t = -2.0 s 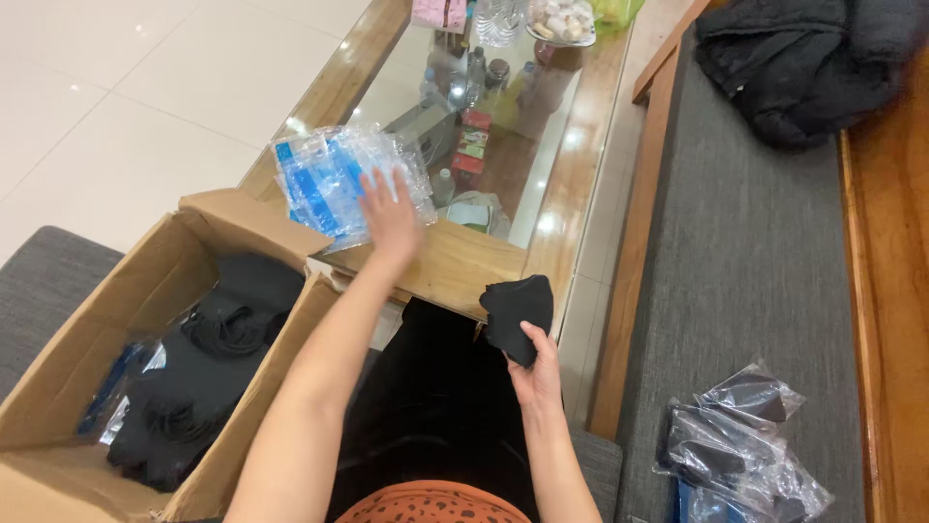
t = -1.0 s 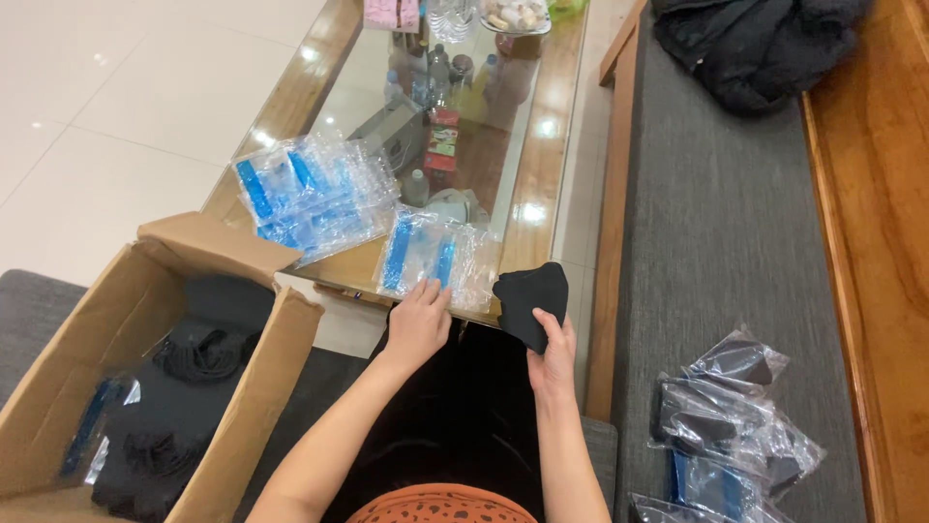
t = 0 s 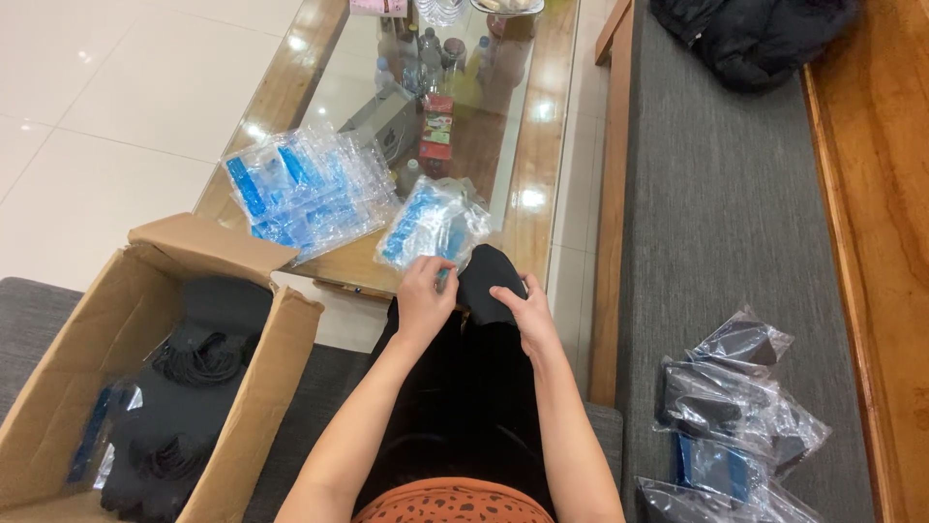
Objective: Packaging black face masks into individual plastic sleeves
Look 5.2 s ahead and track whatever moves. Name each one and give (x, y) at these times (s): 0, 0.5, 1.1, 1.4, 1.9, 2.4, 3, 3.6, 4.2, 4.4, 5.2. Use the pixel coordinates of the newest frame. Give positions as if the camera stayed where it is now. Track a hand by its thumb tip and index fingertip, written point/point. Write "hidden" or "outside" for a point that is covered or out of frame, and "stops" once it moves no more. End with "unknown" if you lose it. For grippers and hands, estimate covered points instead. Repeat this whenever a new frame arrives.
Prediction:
small stack of black face masks: (489, 282) (491, 282) (488, 288) (521, 293) (556, 295) (531, 288) (494, 301) (501, 297) (453, 284) (480, 292) (493, 287)
clear plastic sleeve with blue strip: (440, 228) (462, 239) (473, 269) (516, 273) (558, 271) (525, 259) (468, 276) (494, 291) (461, 287) (476, 293) (493, 287)
bunch of clear plastic sleeves with blue strips: (433, 228) (449, 231) (451, 239) (459, 244) (458, 246) (352, 212) stops
left hand: (451, 273)/(453, 271) (471, 290)/(474, 288) (440, 268)/(429, 233) (443, 267)/(424, 230) (427, 251)/(419, 232) (375, 238)/(306, 234) (468, 290)/(462, 260) (435, 282)/(463, 258) (451, 278)/(452, 261) (456, 297)/(441, 249) (483, 291)/(485, 255)
right hand: (489, 289)/(504, 279) (481, 277)/(494, 271) (493, 287)/(505, 273) (540, 288)/(530, 278) (575, 295)/(564, 280) (544, 285)/(547, 271) (505, 316)/(512, 281) (525, 301)/(539, 270) (474, 319)/(545, 279) (487, 312)/(527, 271) (502, 308)/(529, 261)

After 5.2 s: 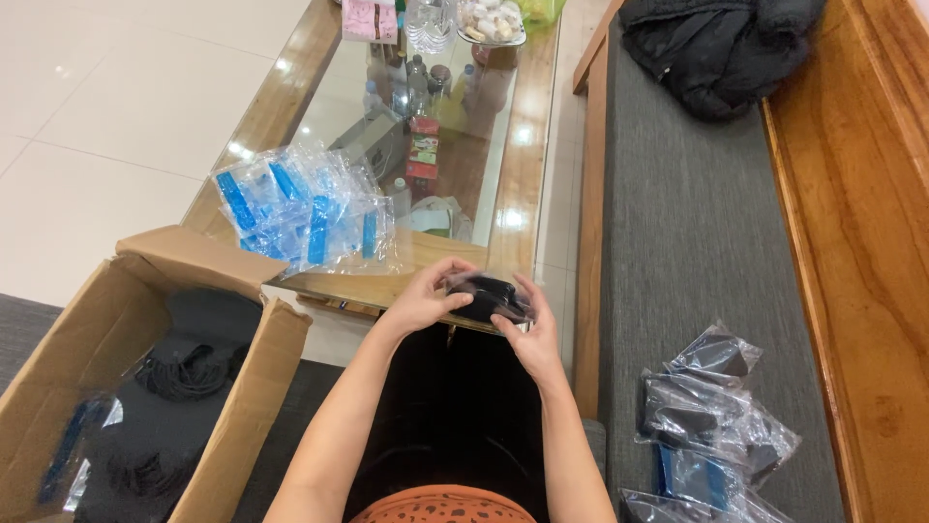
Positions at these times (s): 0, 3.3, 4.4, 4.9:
small stack of black face masks: (486, 298) (640, 448) stops
clear plastic sleeve with blue strip: (486, 298) (641, 447) stops
right hand: (493, 319)/(519, 274) (488, 377)/(484, 366) (481, 373)/(472, 370) (481, 373)/(474, 369)

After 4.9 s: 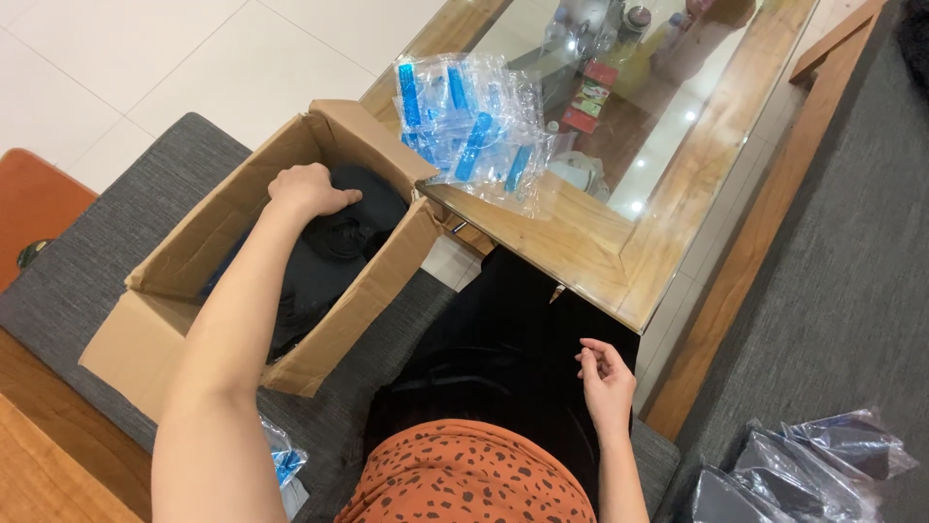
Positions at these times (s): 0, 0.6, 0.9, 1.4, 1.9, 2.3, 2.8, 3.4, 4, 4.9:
thick stack of black face masks: (360, 212) (360, 212) (360, 212) (360, 212) (360, 209) (361, 200) (293, 140) (555, 270) (602, 251) (624, 264)
left hand: (362, 194)/(325, 201) (365, 189)/(331, 176) (361, 184)/(331, 154) (325, 199)/(307, 191) (358, 189)/(313, 204) (365, 181)/(341, 182) (268, 128)/(257, 132) (547, 269)/(543, 251) (600, 266)/(631, 219) (578, 278)/(590, 223)
right hand: (587, 350)/(580, 343) (588, 349)/(580, 342) (588, 349)/(582, 342) (589, 348)/(582, 342) (589, 348)/(582, 342) (590, 348)/(583, 341) (588, 348)/(580, 342) (637, 284)/(597, 264) (602, 271)/(622, 255) (624, 283)/(653, 268)

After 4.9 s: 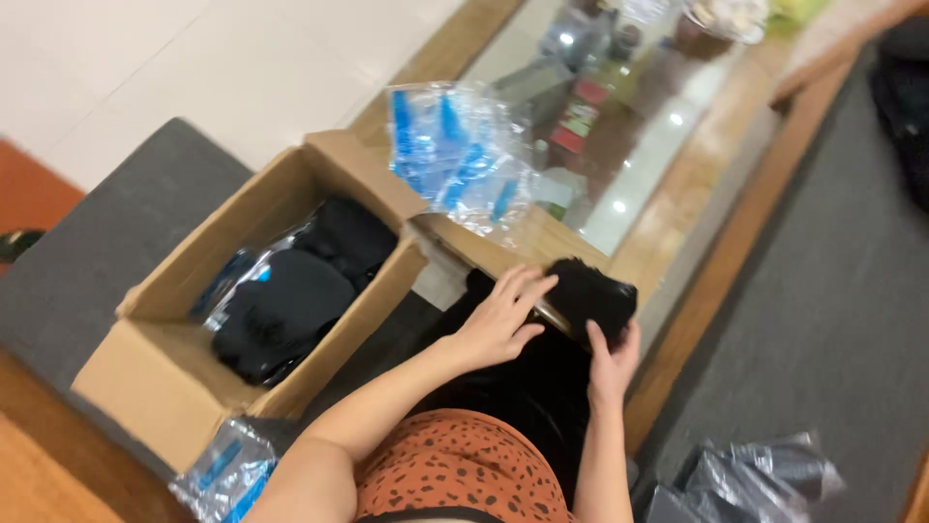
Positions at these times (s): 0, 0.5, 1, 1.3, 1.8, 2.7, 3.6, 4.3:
thick stack of black face masks: (589, 301) (584, 298) (582, 297) (576, 295) (572, 301) (556, 304) (543, 289) (503, 273)
left hand: (543, 326)/(553, 277) (347, 246)/(308, 223) (345, 254)/(307, 221) (342, 251)/(307, 217) (339, 252)/(310, 227) (573, 346)/(564, 331) (568, 308)/(528, 293) (528, 292)/(514, 289)
right hand: (588, 321)/(615, 307) (589, 323)/(606, 312) (589, 322)/(605, 308) (586, 319)/(600, 306) (587, 321)/(594, 311) (577, 326)/(599, 305) (576, 319)/(596, 293) (599, 312)/(596, 316)

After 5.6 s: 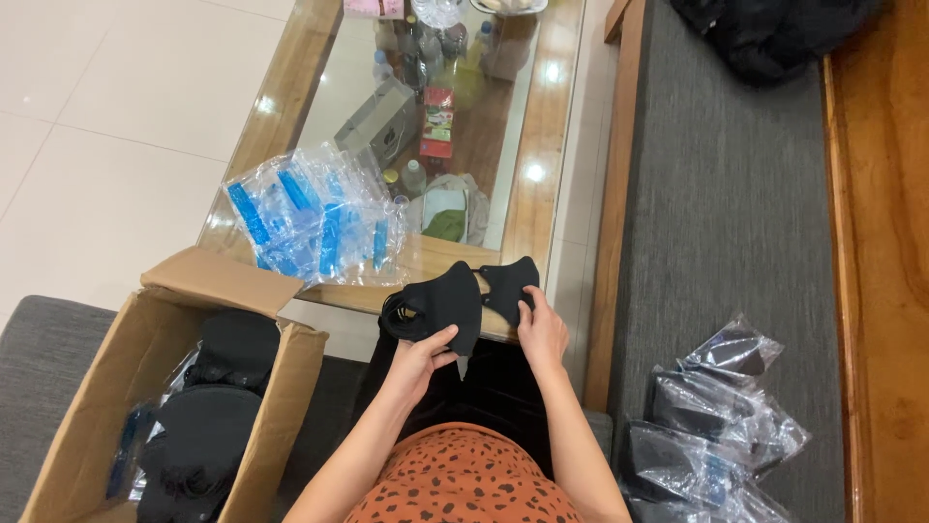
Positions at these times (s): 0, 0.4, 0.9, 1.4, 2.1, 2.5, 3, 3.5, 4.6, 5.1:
thick stack of black face masks: (437, 309) (445, 313) (442, 315) (439, 310) (411, 313) (420, 314) (433, 316) (445, 315) (440, 312) (409, 311)
left hand: (463, 324)/(427, 307) (468, 331)/(445, 313) (466, 331)/(433, 312) (460, 327)/(435, 306) (431, 321)/(416, 308) (445, 326)/(412, 315) (452, 337)/(438, 311) (463, 338)/(454, 316) (458, 336)/(451, 317) (431, 324)/(417, 312)
right hand: (522, 304)/(524, 293) (476, 327)/(493, 289) (474, 329)/(485, 300) (472, 328)/(468, 322) (522, 305)/(524, 306) (523, 304)/(540, 293) (521, 304)/(540, 287) (475, 324)/(491, 290) (473, 330)/(468, 320) (521, 304)/(520, 303)

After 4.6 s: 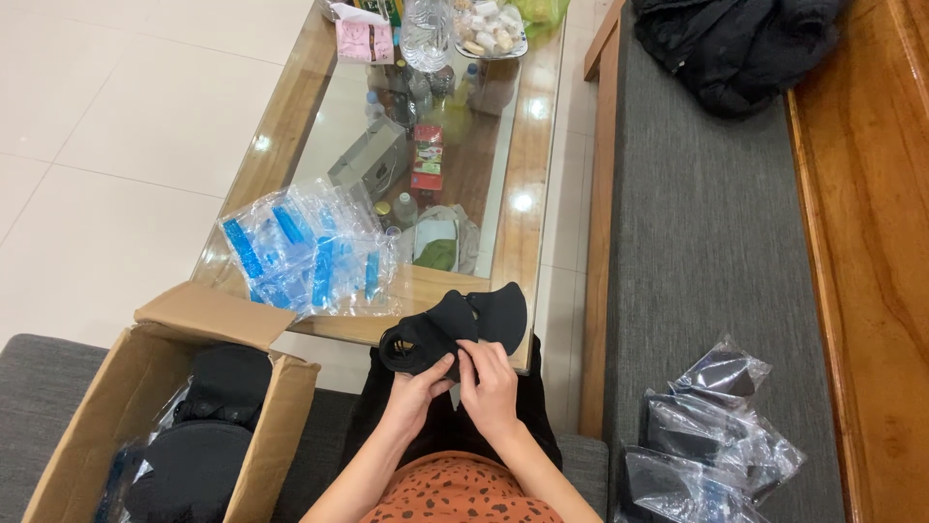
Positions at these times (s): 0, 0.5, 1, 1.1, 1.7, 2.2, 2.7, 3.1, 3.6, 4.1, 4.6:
bunch of clear plastic sleeves with blue strips: (350, 272) (350, 272) (350, 272) (350, 272) (350, 272) (350, 272) (350, 272) (350, 272) (350, 272) (350, 272) (329, 279)
thick stack of black face masks: (431, 336) (401, 336) (415, 340) (421, 341) (436, 357) (428, 380) (433, 382) (430, 374) (422, 372) (418, 377) (412, 379)
black face mask: hidden hidden hidden hidden hidden hidden hidden (475, 340) (495, 313) (493, 321) (493, 321)
left hand: (450, 359)/(442, 341) (423, 348)/(409, 337) (437, 356)/(413, 335) (439, 360)/(420, 333) (456, 377)/(445, 352) (453, 395)/(419, 373) (458, 394)/(427, 372) (453, 390)/(430, 366) (442, 387)/(423, 360) stops
right hand: (464, 352)/(458, 343) (512, 327)/(510, 326) (516, 326)/(527, 318) (516, 325)/(529, 314) (465, 365)/(480, 331) (455, 400)/(473, 361) (465, 401)/(469, 388) (496, 360)/(501, 354) (516, 331)/(526, 323) (400, 320)/(398, 306) (389, 311)/(374, 295)

